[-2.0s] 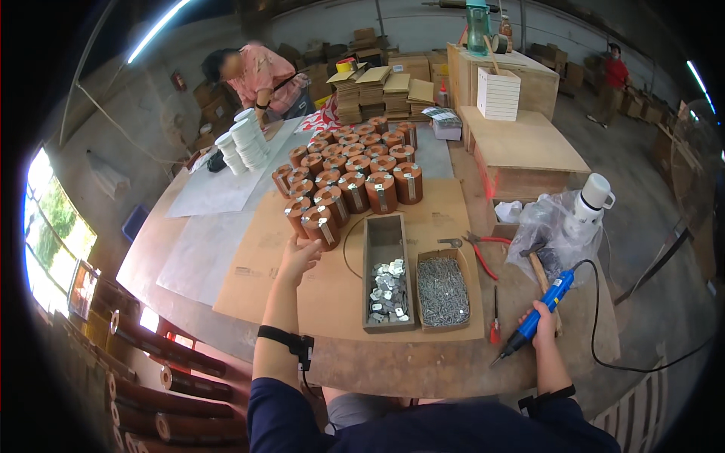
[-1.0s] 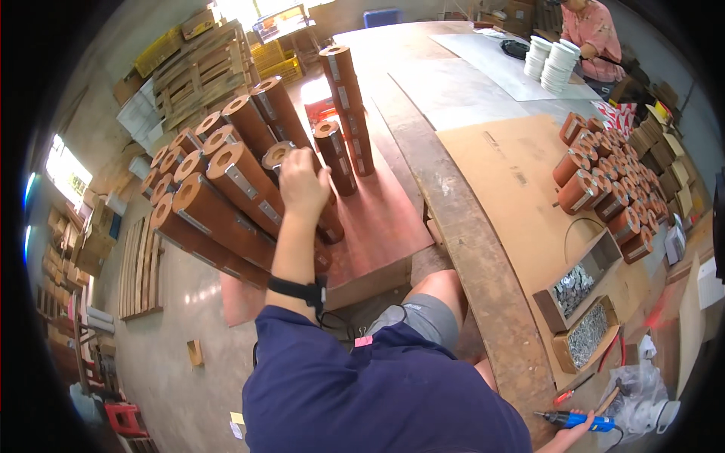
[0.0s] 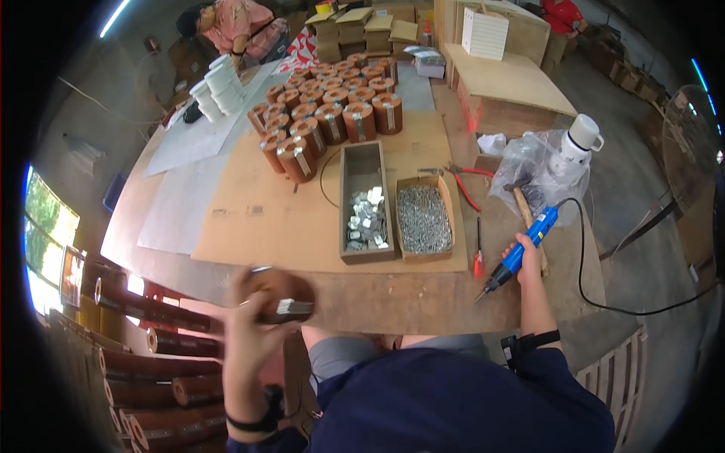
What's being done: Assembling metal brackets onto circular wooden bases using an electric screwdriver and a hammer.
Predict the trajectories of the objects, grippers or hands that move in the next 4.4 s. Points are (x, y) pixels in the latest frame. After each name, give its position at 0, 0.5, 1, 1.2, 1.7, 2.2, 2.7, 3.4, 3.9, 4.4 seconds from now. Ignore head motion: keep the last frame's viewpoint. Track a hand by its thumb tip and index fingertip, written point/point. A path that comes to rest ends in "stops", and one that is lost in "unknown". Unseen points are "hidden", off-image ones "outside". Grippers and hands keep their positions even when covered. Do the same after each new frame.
brown wooden cylinder with metal strips: (279, 297) (410, 288) (409, 291) (413, 289) (414, 285) (416, 287) (422, 288) (422, 282) stops
left hand: (292, 326)/(271, 301) (411, 318)/(407, 289) (425, 312)/(385, 271) (424, 313)/(394, 265) (425, 311)/(392, 264) (424, 304)/(395, 267) (433, 302)/(425, 262) (447, 308)/(445, 266) stops

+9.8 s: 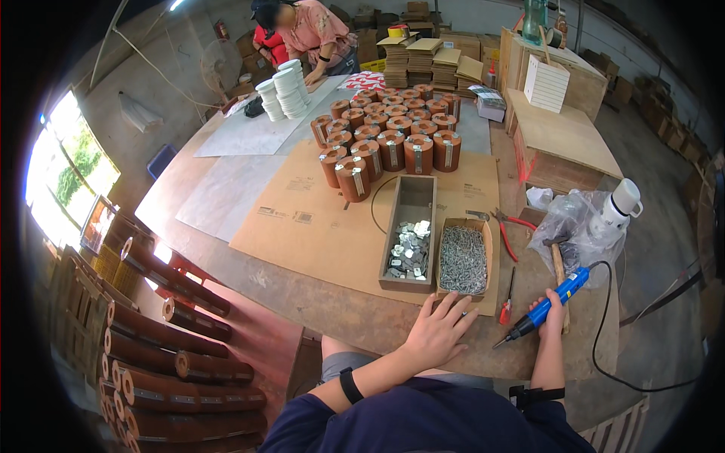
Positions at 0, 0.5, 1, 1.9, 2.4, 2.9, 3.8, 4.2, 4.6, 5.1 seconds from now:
left hand: (465, 347)/(477, 310) (465, 348)/(476, 311) (449, 348)/(435, 291) (443, 351)/(425, 301) (433, 354)/(428, 312) (412, 296)/(409, 278) (420, 285)/(424, 278) (437, 346)/(446, 335) (439, 347)/(442, 331) unknown

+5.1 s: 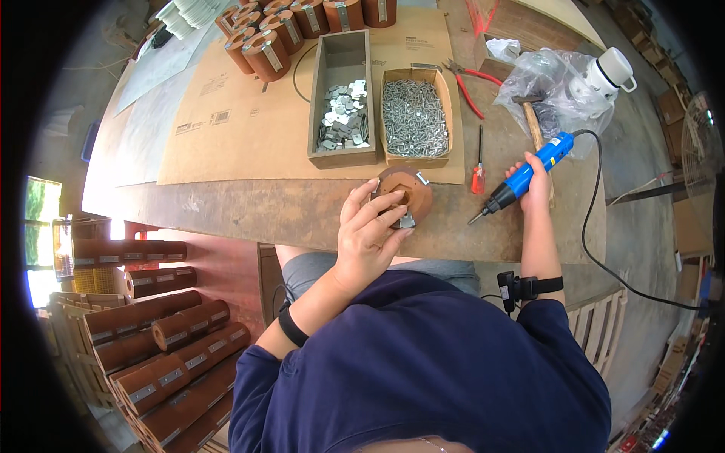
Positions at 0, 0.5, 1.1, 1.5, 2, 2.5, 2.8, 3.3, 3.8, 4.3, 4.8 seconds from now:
blue electric screwdriver: (527, 174) (527, 174) (527, 174) (526, 171) (589, 159) (574, 189) (582, 190) (527, 123) (513, 123) (464, 107) (442, 103)
small silver screw: hidden hidden hidden hidden (408, 184) (399, 206) (413, 209) hidden hidden hidden hidden

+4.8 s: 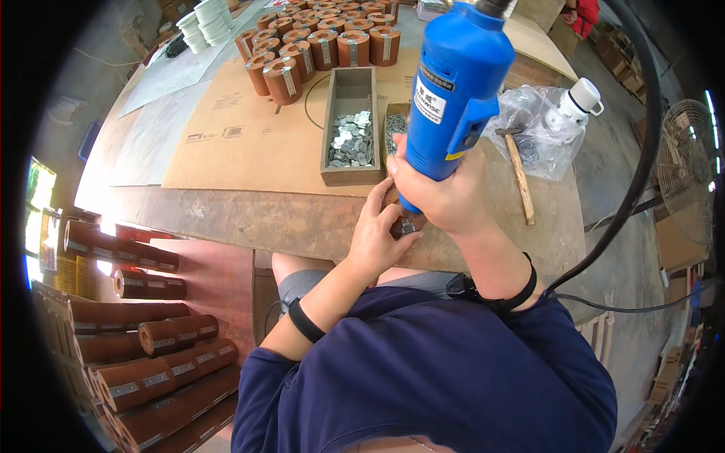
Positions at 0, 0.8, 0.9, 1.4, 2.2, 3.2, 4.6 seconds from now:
blue electric screwdriver: (445, 119) (483, 131) (505, 140) (531, 194) (517, 211) stops
small metal plate: (407, 226) (407, 226) (407, 226) (405, 225) (381, 199) (390, 193) (390, 193)
left hand: (416, 237)/(405, 215) (414, 239)/(403, 219) (411, 238)/(404, 213) (415, 242)/(410, 212) (409, 237)/(396, 215) (359, 167)/(356, 160) (401, 235)/(403, 210)
right hand: (392, 165)/(408, 117) (429, 164)/(442, 113) (463, 154)/(473, 113) (529, 178)/(528, 177) (523, 197)/(522, 196) (525, 195)/(520, 197) (527, 192)/(521, 194)

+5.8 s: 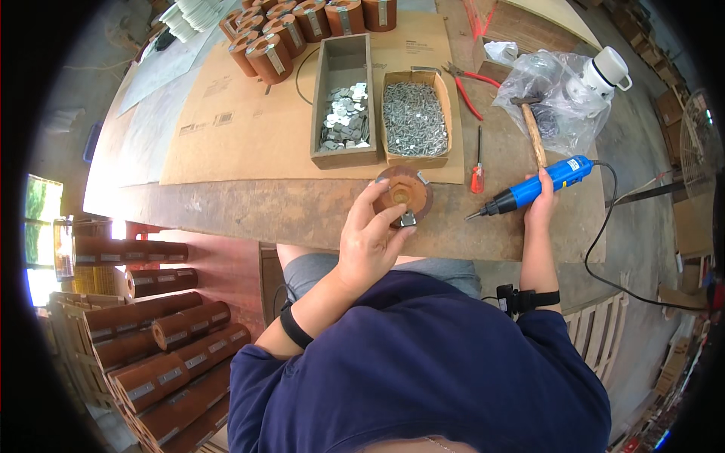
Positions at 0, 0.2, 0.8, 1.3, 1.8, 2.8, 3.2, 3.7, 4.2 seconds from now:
blue electric screwdriver: (535, 188) (534, 186) (515, 176) (523, 172) (528, 177) (603, 167) (601, 165) (574, 127) (519, 106)
small silver screw: hidden hidden hidden (399, 103) (363, 99) (395, 198) (396, 208) hidden hidden
left hand: (410, 232)/(403, 206) (409, 196)/(387, 148) (385, 142)/(384, 134) (390, 118)/(389, 115) (354, 102)/(350, 107) (397, 205)/(402, 197) (394, 210)/(400, 205) (406, 226)/(403, 225) (394, 219)/(408, 201)
right hand: (544, 169)/(539, 170) (541, 170)/(537, 172) (515, 164)/(510, 171) (519, 161)/(517, 167) (526, 162)/(524, 165) (591, 171)/(587, 123) (587, 177)/(577, 122) (529, 170)/(533, 104) (423, 144)/(466, 77)

